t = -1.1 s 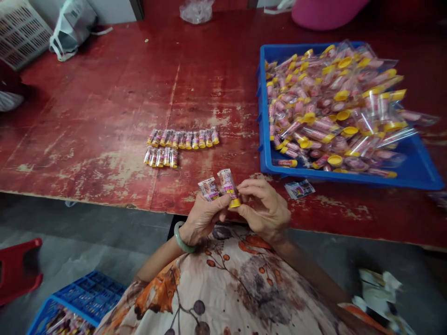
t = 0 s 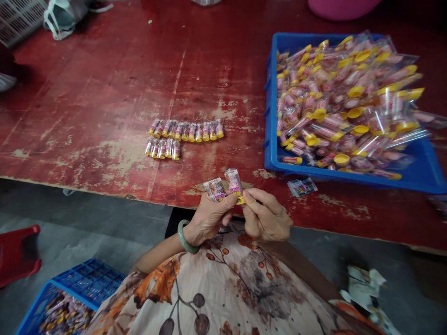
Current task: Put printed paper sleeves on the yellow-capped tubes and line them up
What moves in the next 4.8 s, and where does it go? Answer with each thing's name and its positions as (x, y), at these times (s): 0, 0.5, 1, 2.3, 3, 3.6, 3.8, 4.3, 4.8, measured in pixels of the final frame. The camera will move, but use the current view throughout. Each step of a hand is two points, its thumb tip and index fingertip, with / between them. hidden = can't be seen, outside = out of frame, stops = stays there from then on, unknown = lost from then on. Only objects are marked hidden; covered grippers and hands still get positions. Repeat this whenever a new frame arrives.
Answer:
pink tube with yellow cap: (236, 189) (239, 188) (237, 187) (239, 194) (239, 196) (242, 200) (241, 199) stops
left hand: (237, 194)/(233, 198) (242, 193)/(236, 199) (241, 190)/(235, 198) (242, 197)/(234, 201) (237, 197)/(237, 201) (244, 205)/(239, 204) (243, 207)/(239, 202) (243, 206)/(239, 201) (246, 210)/(240, 199)
right hand: (246, 200)/(242, 194) (250, 201)/(247, 193) (248, 200)/(251, 186) (241, 209)/(243, 180) (242, 205)/(246, 181) (266, 215)/(252, 187) (257, 217)/(251, 187) (244, 212)/(253, 186) (240, 212)/(251, 186)

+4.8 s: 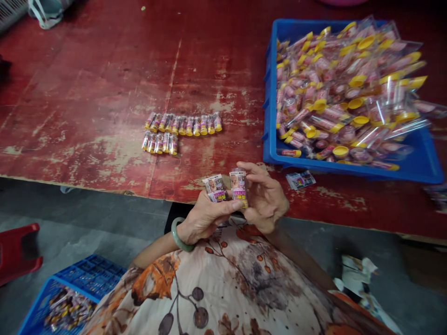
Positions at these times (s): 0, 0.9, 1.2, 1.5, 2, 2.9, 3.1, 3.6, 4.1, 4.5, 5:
pink tube with yellow cap: (239, 190) (238, 189) (238, 188) (230, 184) (184, 150) (180, 148) stops
pink tube with yellow cap: hidden hidden hidden hidden hidden (257, 193) (230, 197) (239, 192) (244, 182) (235, 190) (226, 186)
bunch of printed sleeves: (214, 188) (215, 190) (215, 188) (204, 183) (203, 177) (202, 168) (206, 169) (209, 168) (211, 171) (210, 173) (216, 174)
left hand: (245, 203)/(238, 192) (243, 204)/(238, 195) (238, 198)/(234, 198) (233, 189)/(230, 188) (189, 152)/(185, 155) (220, 167)/(222, 161) (226, 168)/(227, 159) (214, 165)/(212, 170) (212, 164)/(214, 173) (209, 168)/(213, 175) (217, 176)/(218, 182)
right hand: (239, 205)/(250, 179) (235, 205)/(248, 178) (237, 201)/(247, 178) (233, 199)/(238, 175) (260, 179)/(257, 167) (252, 176)/(250, 177) (222, 184)/(220, 185) (238, 172)/(231, 171) (251, 189)/(254, 179) (233, 197)/(241, 187) (240, 196)/(231, 187)

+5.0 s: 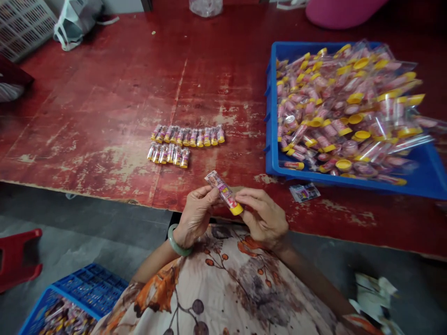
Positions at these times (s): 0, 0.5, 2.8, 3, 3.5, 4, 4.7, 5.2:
pink tube with yellow cap: (229, 198) (233, 197) (196, 160) (200, 165) (198, 159) stops
bunch of printed sleeves: (219, 186) (229, 191) (197, 159) (201, 164) (198, 158) stops
left hand: (221, 189)/(222, 195) (234, 198)/(236, 199) (200, 166)/(192, 165) (197, 170)/(192, 171) (186, 194)/(189, 192) (187, 191)/(188, 185) (302, 189)/(293, 178) (297, 190)/(291, 181)

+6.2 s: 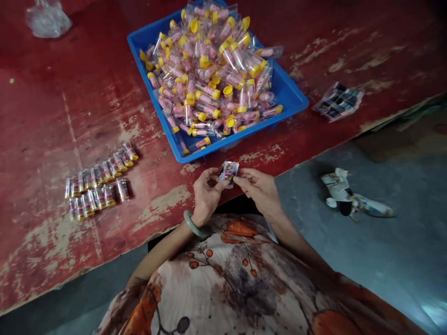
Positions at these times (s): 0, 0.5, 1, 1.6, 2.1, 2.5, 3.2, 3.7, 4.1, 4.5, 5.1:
pink tube with yellow cap: hidden hidden (230, 123) hidden hidden hidden (143, 229) (147, 223) (151, 232) (150, 231) (156, 227)
bunch of printed sleeves: (228, 173) (202, 187) (182, 182) (152, 193) (145, 222) (127, 234) (101, 223) (124, 215) (107, 224) (115, 224) (111, 229)
left hand: (229, 180)/(221, 172) (210, 178)/(211, 179) (195, 177)/(196, 177) (168, 189)/(175, 183) (153, 219)/(169, 203) (142, 232)/(154, 216) (115, 211)/(119, 217) (139, 204)/(133, 203) (116, 210)/(123, 204) (125, 208)/(132, 208) (121, 213)/(131, 210)
right hand: (233, 176)/(235, 174) (206, 185)/(202, 187) (232, 124)/(229, 122) unknown

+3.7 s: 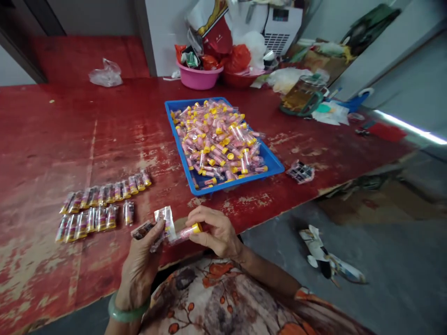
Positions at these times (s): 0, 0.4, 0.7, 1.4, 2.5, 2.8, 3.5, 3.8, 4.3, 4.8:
pink tube with yellow cap: (186, 233) (183, 244) (180, 244) (179, 244) (176, 244) (166, 239) (168, 240) (167, 237) stops
bunch of printed sleeves: (154, 228) (140, 232) (145, 234) (143, 238) (144, 243) (148, 243) (154, 248) (153, 246) stops
left hand: (165, 221)/(158, 220) (149, 221)/(148, 219) (154, 222)/(154, 225) (152, 225)/(154, 226) (157, 233)/(163, 237) (163, 237)/(167, 235) (170, 245)/(175, 246) (166, 242)/(172, 242) stops
right hand: (190, 237)/(187, 229) (193, 244)/(190, 238) (188, 250)/(185, 243) (184, 252)/(181, 251) (179, 252)/(182, 244) (176, 254)/(170, 244) (180, 245)/(174, 247) stops

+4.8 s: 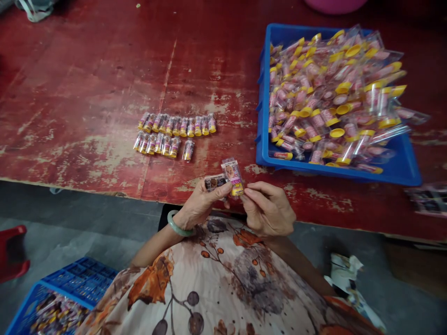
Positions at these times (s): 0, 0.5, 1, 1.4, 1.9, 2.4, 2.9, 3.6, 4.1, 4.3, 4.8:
pink tube with yellow cap: (234, 179) (232, 178) (212, 162) (191, 148) stops
pink tube with yellow cap: hidden hidden hidden hidden hidden (244, 199) (228, 199) (234, 243) (247, 197) (239, 187) (231, 190)
bunch of printed sleeves: (215, 181) (214, 182) (203, 170) (206, 174) (211, 179) (209, 177) (205, 178) (199, 175) stops
left hand: (233, 185)/(234, 186) (233, 183)/(233, 189) (218, 168)/(213, 176) (195, 151)/(190, 147) (211, 170)/(217, 175) (226, 175)/(219, 174) (220, 176)/(215, 173) (211, 170)/(208, 167) (206, 164)/(203, 166) (209, 165)/(207, 165) (212, 167)/(211, 169)
right hand: (245, 195)/(244, 190) (242, 196)/(241, 193) (228, 183)/(226, 181) (248, 185)/(240, 185) (310, 145)/(318, 141) (247, 179)/(248, 181) (224, 182)/(225, 188) (237, 237)/(235, 235) (241, 204)/(245, 184) (235, 192)/(251, 182) (224, 195)/(237, 199)

